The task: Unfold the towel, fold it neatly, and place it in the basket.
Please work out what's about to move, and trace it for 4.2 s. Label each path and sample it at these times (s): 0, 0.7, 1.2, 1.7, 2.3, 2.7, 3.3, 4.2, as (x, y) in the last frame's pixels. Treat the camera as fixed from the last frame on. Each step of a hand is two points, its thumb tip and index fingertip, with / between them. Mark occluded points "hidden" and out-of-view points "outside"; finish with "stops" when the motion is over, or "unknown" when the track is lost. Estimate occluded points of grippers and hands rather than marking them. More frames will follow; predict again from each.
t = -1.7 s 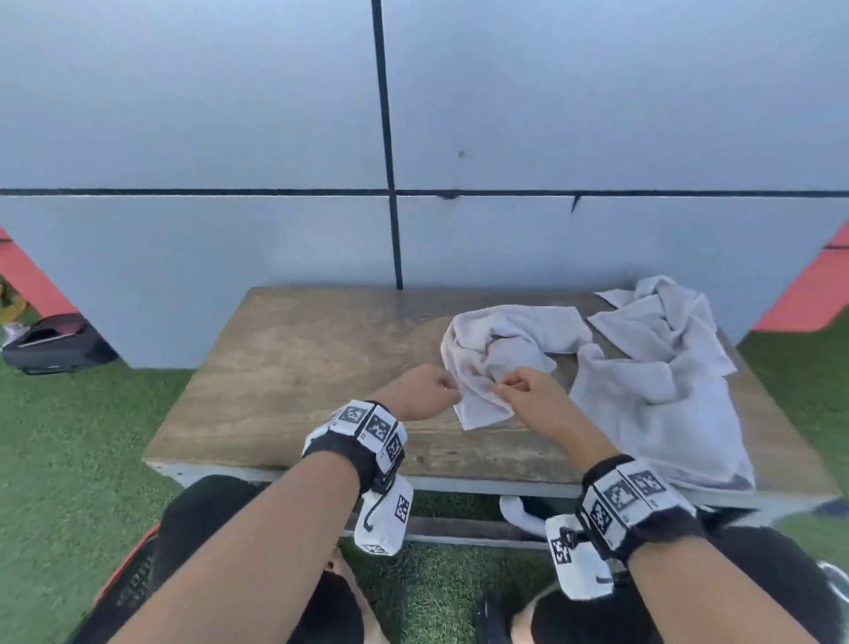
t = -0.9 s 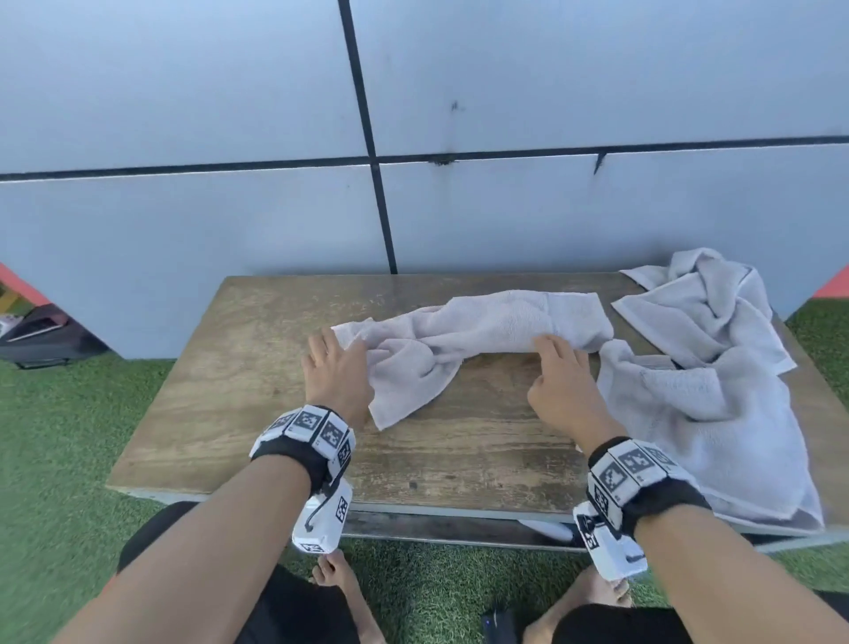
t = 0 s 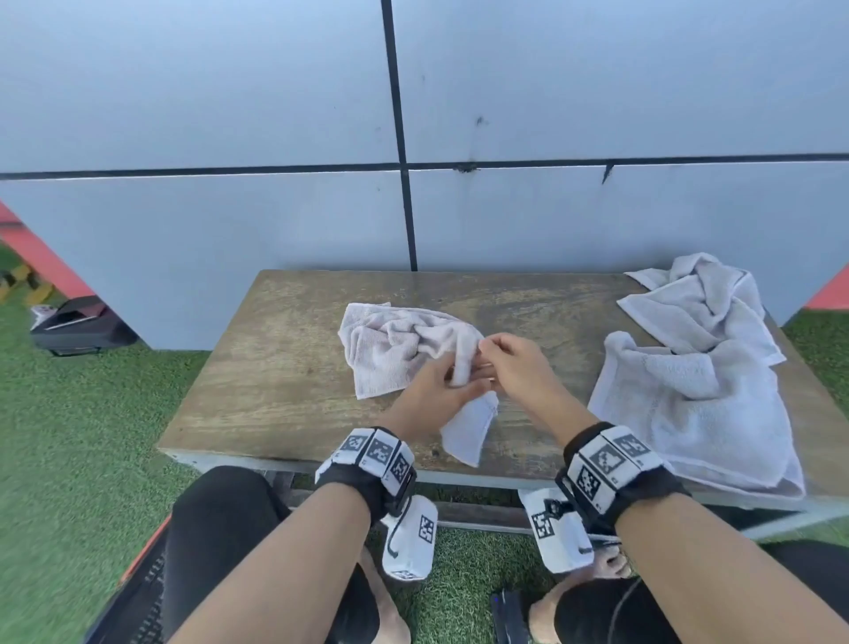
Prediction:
pale gray towel with checkered stripe: (422, 359) (421, 362) (468, 398) (454, 399) (419, 404) (452, 287) (473, 211) (456, 266)
left hand: (489, 381)/(482, 378) (487, 407)/(492, 376) (415, 346)/(420, 346) (371, 355)/(357, 373) (395, 392)/(386, 408) (424, 265)/(410, 271) (401, 169)/(408, 174) (361, 269)/(367, 280)
right hand: (482, 342)/(472, 356) (502, 370)/(502, 392) (544, 363)/(527, 364) (579, 365)/(561, 362) (452, 392)/(443, 400) (475, 266)/(469, 268) (553, 177)/(545, 177) (537, 263)/(534, 264)

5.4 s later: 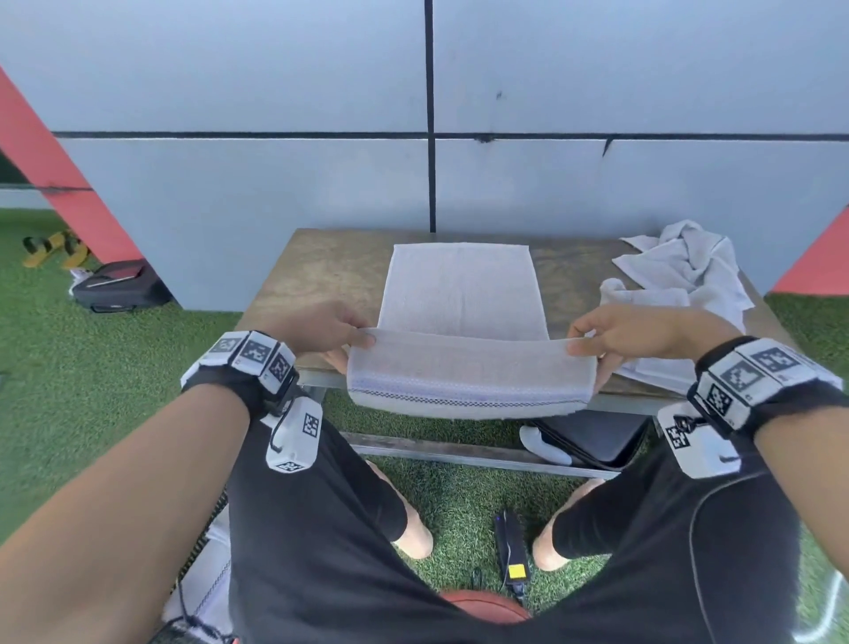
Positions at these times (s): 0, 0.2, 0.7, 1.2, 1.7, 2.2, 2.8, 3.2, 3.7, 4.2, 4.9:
pale gray towel with checkered stripe: (467, 332) (465, 322) (467, 297) (465, 304) (466, 302) (466, 284) (470, 308) (469, 300) (478, 209) (470, 230) (461, 302)
left hand: (371, 341)/(373, 352) (375, 310)/(373, 321) (388, 233)/(389, 239) (398, 238)/(398, 244) (403, 243)/(402, 241) (394, 236)/(395, 233) (394, 296)/(394, 299) (380, 276)/(377, 276) (376, 111)/(382, 127) (368, 221)/(371, 231) (376, 271)/(377, 282)
right hand: (563, 348)/(570, 364) (555, 311)/(563, 320) (536, 232)/(545, 239) (521, 240)/(524, 243) (525, 240)/(524, 238) (543, 223)/(543, 223) (555, 283)/(548, 285) (561, 264)/(555, 266) (587, 117)/(585, 126) (567, 228)/(564, 230) (534, 273)/(534, 278)

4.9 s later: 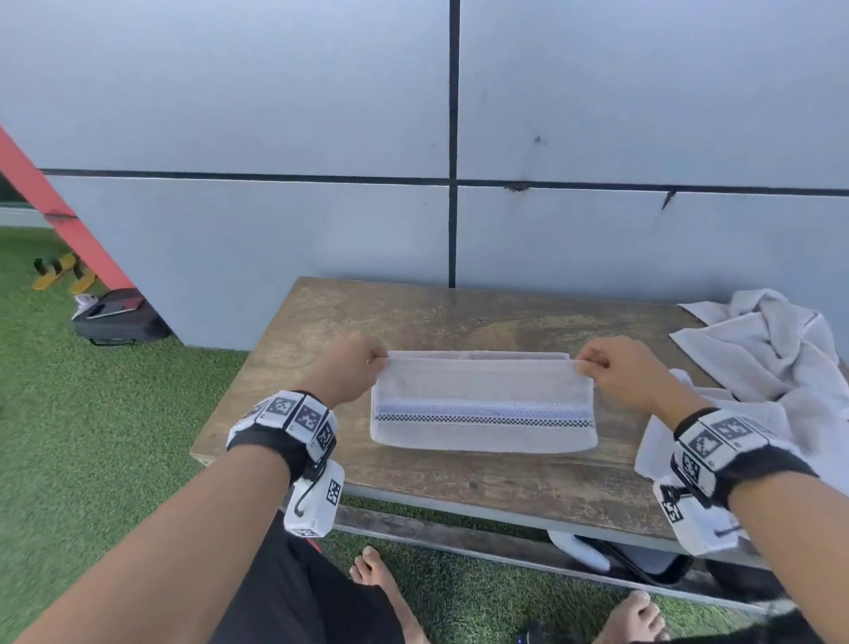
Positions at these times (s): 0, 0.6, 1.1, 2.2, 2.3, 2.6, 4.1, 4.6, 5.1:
pale gray towel with checkered stripe: (483, 401) (482, 395) (481, 434) (479, 406) stops
left hand: (380, 358)/(380, 370) (392, 351)/(394, 352) (385, 382)/(380, 391) (382, 434)/(374, 415) (380, 433)/(363, 435) (382, 435)/(366, 443) (464, 395)/(460, 363) (432, 401)/(418, 366) (439, 425)/(404, 404)
right hand: (577, 365)/(577, 372) (553, 353)/(551, 354) (564, 392)/(561, 394) (588, 438)/(595, 440) (578, 426)/(597, 439) (590, 417)/(600, 439) (500, 402)/(510, 365) (521, 401)/(539, 366) (505, 448)/(499, 413)

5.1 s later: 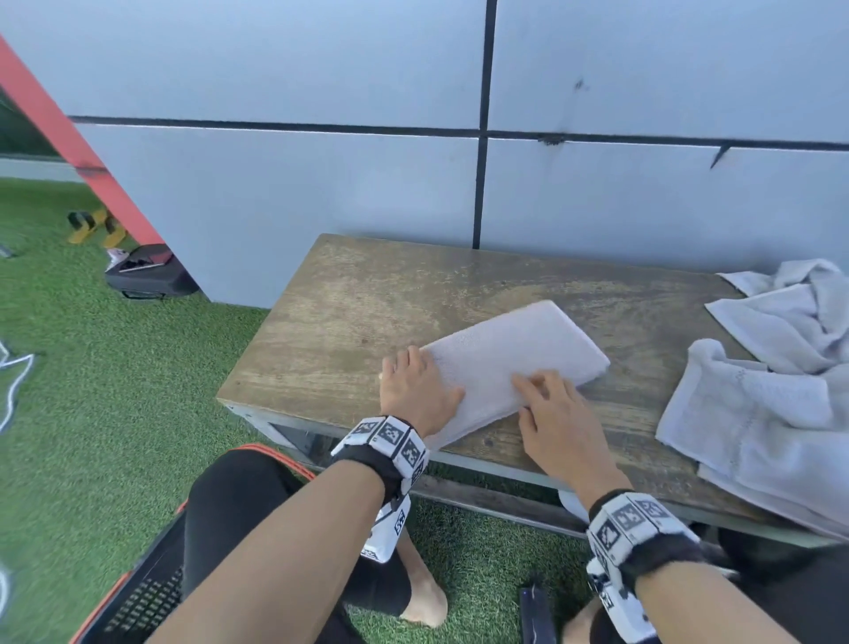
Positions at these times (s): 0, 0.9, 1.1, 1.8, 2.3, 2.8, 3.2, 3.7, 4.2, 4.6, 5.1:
pale gray towel with checkered stripe: (499, 367) (507, 378) (495, 385) (505, 396) (506, 388) (505, 388) (500, 401) (491, 397) (495, 400) stops
left hand: (457, 383)/(423, 362) (462, 425)/(465, 422) (462, 387)/(459, 408) (466, 360)/(456, 372) (469, 348)/(456, 364) (471, 343)/(451, 356) (465, 360)/(452, 347) (491, 393)/(483, 356) (477, 390)/(470, 354) (462, 392)/(449, 355) (465, 384)/(444, 387)
right hand: (523, 408)/(518, 375) (543, 474)/(524, 419) (528, 445)/(515, 422) (542, 382)/(547, 403) (540, 364)/(558, 392) (537, 362)/(556, 358) (548, 393)/(576, 413) (494, 391)/(492, 356) (512, 387)/(516, 351) (548, 395)/(550, 368) (552, 415)/(552, 390)

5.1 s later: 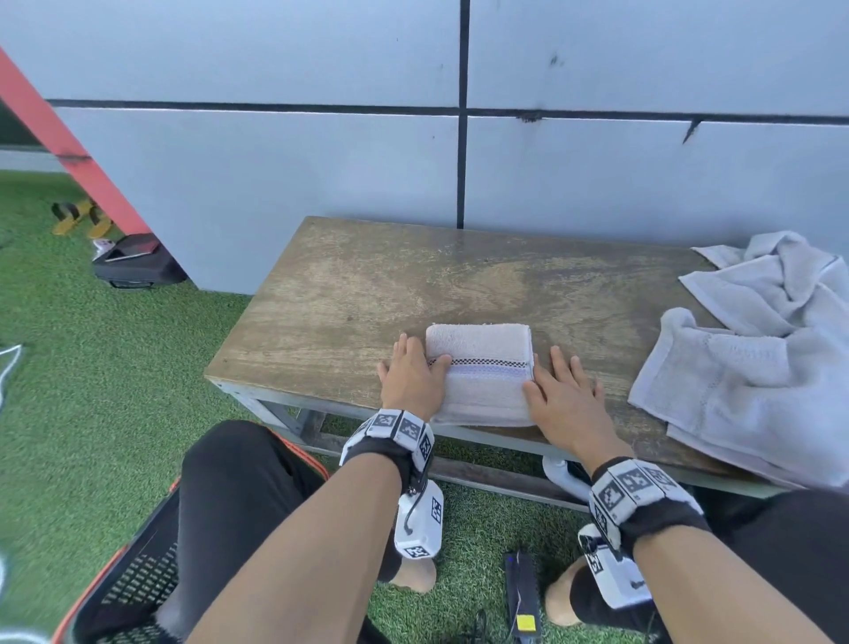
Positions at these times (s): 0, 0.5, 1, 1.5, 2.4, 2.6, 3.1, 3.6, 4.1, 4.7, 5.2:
pale gray towel with checkered stripe: (480, 373) (482, 379) (485, 390) (171, 320) (186, 592) (177, 593) (168, 597) (87, 617) hidden hidden hidden
pale gray towel with checkered stripe: (749, 394) (749, 394) (749, 394) (749, 394) (749, 394) (749, 394) (749, 394) (749, 394) (749, 394) (748, 398) (655, 378)
left hand: (447, 355)/(427, 359) (456, 371)/(433, 383) (479, 384)/(458, 374) (151, 301)/(145, 305) (163, 628)/(176, 601) (152, 640)/(163, 608) (161, 629)/(151, 622) (49, 502)/(60, 479) (256, 296)/(269, 285) (611, 366)/(614, 364) (634, 399)/(645, 346)
right hand: (530, 382)/(531, 360) (523, 395)/(529, 381) (529, 416)/(530, 424) (259, 310)/(254, 276) (221, 559)/(205, 565) (215, 562)/(196, 568) (188, 558)/(181, 559) (7, 448)/(11, 459) (284, 262)/(269, 281) (712, 401)/(755, 365) (711, 377)/(703, 367)

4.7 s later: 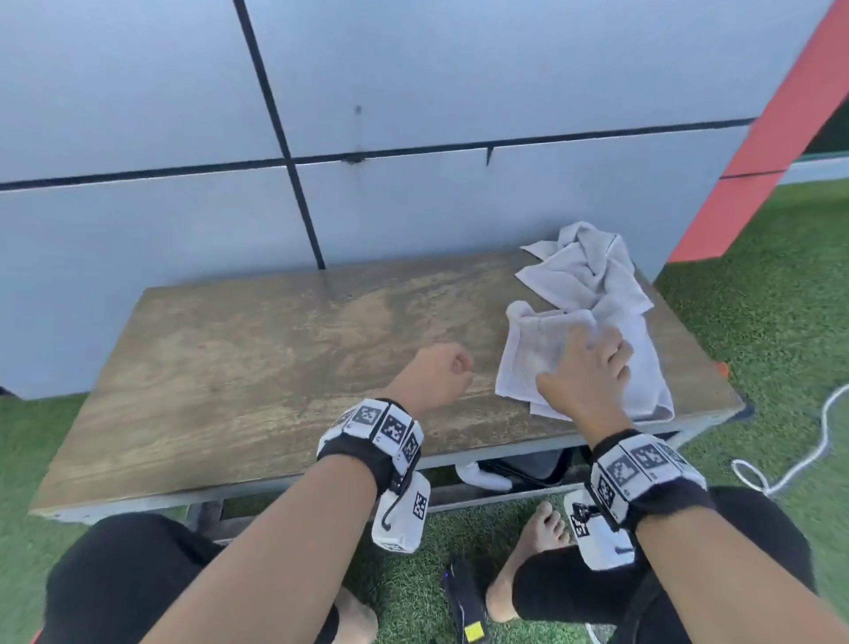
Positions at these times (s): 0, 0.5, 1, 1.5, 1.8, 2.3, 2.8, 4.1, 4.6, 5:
pale gray towel with checkered stripe: (584, 361) (521, 357) (419, 332) (394, 360) (385, 386) (395, 362) (410, 393) (349, 173) (348, 211) (354, 284)
left hand: (467, 368)/(472, 365) (497, 390)/(495, 341) (399, 274)/(386, 316) (368, 297)/(342, 316) (405, 302)/(394, 304) (317, 281)/(293, 315) (369, 398)/(349, 399) (278, 147)/(290, 156) (262, 210)/(276, 215) (261, 325)/(264, 339)
right hand: (550, 375)/(573, 336) (542, 355)/(535, 348) (418, 329)/(431, 277) (434, 266)/(433, 267) (409, 303)/(408, 293) (481, 270)/(479, 287) (477, 377)/(486, 379) (427, 146)/(423, 155) (441, 207)/(446, 217) (456, 307)/(463, 312)

